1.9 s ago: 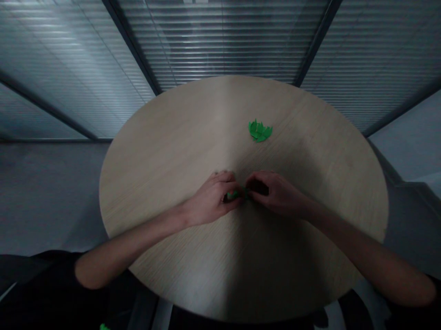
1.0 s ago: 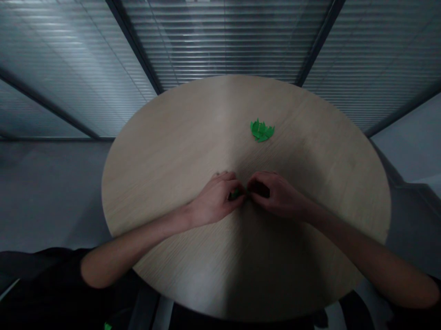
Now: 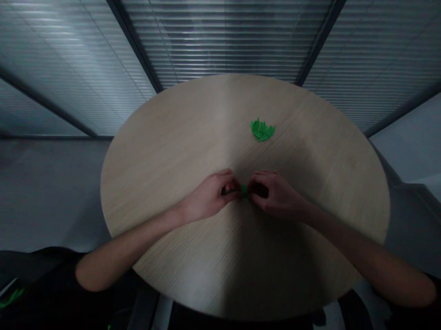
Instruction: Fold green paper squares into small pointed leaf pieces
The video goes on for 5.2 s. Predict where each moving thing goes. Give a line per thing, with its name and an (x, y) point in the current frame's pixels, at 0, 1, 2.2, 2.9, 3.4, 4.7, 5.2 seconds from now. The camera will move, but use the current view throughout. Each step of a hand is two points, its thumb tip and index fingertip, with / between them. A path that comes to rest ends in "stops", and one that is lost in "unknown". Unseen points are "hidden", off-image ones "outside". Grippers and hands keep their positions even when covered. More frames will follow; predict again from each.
left hand: (240, 193)/(238, 195) (238, 194)/(238, 196) (239, 191)/(238, 190) (237, 191)/(240, 190) (235, 184)/(235, 180) (240, 198)/(241, 192) (238, 197)/(240, 193)
right hand: (253, 194)/(250, 196) (250, 194)/(250, 195) (251, 195)/(251, 195) (248, 193)/(248, 193) (247, 192)/(241, 189) stops

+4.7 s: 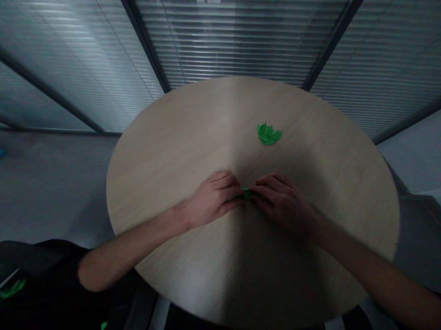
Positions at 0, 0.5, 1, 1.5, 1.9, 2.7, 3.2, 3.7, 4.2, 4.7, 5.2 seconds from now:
left hand: (245, 202)/(246, 196) (243, 201)/(244, 197) (244, 201)/(243, 198) (241, 198)/(239, 200) (240, 199)/(239, 200) (242, 196)/(240, 199) (241, 198)/(240, 200) (242, 198)/(242, 200) (242, 198)/(243, 200) (240, 195)/(237, 198) (240, 195)/(236, 198)

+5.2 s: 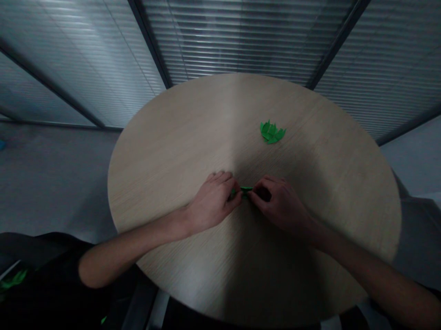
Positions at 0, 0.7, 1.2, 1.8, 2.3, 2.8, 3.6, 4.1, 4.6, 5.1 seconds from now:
left hand: (241, 193)/(237, 196) (240, 193)/(236, 196) (240, 192)/(235, 195) (240, 192)/(235, 196) (238, 192)/(235, 189) (239, 192)/(235, 189) (239, 192)/(235, 189) (239, 192)/(235, 189) (240, 191)/(233, 186) (238, 183)/(234, 188)
right hand: (251, 193)/(255, 197) (250, 192)/(256, 198) (250, 192)/(256, 197) (251, 193)/(258, 197) (251, 192)/(258, 192) (254, 192)/(255, 185) (253, 193)/(255, 186) (251, 192)/(255, 188) stops

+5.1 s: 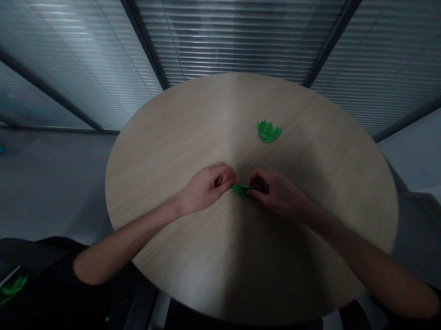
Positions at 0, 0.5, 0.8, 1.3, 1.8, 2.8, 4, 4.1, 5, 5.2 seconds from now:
left hand: (235, 182)/(232, 186) (239, 192)/(238, 191) (239, 191)/(241, 192) (235, 199)/(241, 198) (236, 199)/(241, 199) (238, 193)/(239, 189) (237, 188)/(236, 186) (237, 189)/(234, 189) (240, 196)/(243, 194) (239, 194)/(241, 193)
right hand: (249, 192)/(252, 190) (249, 192)/(252, 190) (249, 192)/(251, 190) (252, 184)/(250, 189) (251, 193)/(250, 191) (250, 193)/(245, 189) (247, 192)/(243, 176) (248, 190)/(243, 180) (250, 193)/(245, 192) (244, 194)/(243, 195)

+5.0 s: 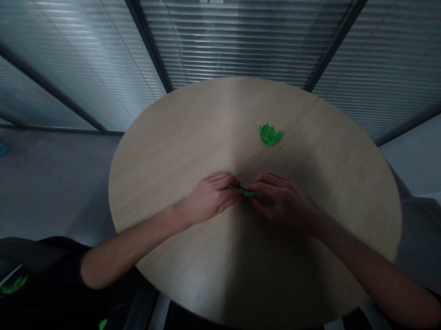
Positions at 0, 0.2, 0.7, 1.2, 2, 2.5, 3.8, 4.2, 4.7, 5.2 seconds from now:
left hand: (242, 200)/(244, 197) (241, 197)/(243, 196) (241, 193)/(240, 194) (241, 192)/(239, 194) (240, 191)/(238, 195) (240, 190)/(238, 194) (241, 190)/(236, 194) (240, 190)/(236, 194) (240, 190)/(236, 192) (241, 188)/(237, 187)

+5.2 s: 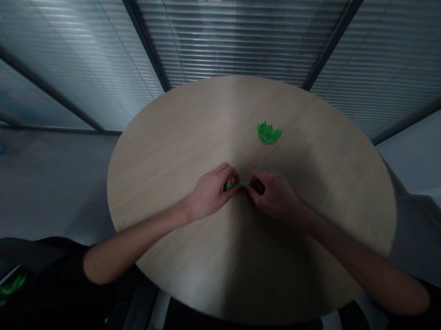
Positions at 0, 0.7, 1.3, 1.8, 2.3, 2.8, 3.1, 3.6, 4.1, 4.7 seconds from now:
left hand: (239, 186)/(235, 185) (239, 185)/(235, 183) (236, 186)/(235, 184) (240, 187)/(236, 182) (240, 188)/(237, 180) (240, 188)/(237, 184) (239, 190)/(239, 185) (246, 187)/(242, 180) (244, 184)/(241, 184) (243, 180)/(235, 175)
right hand: (248, 188)/(253, 191) (248, 188)/(253, 191) (247, 188)/(254, 191) (247, 188)/(253, 192) (252, 189)/(260, 192) (255, 178)/(256, 182) (249, 192)/(244, 186) (249, 184)/(249, 187) (246, 184)/(245, 189) (246, 179)/(250, 181)

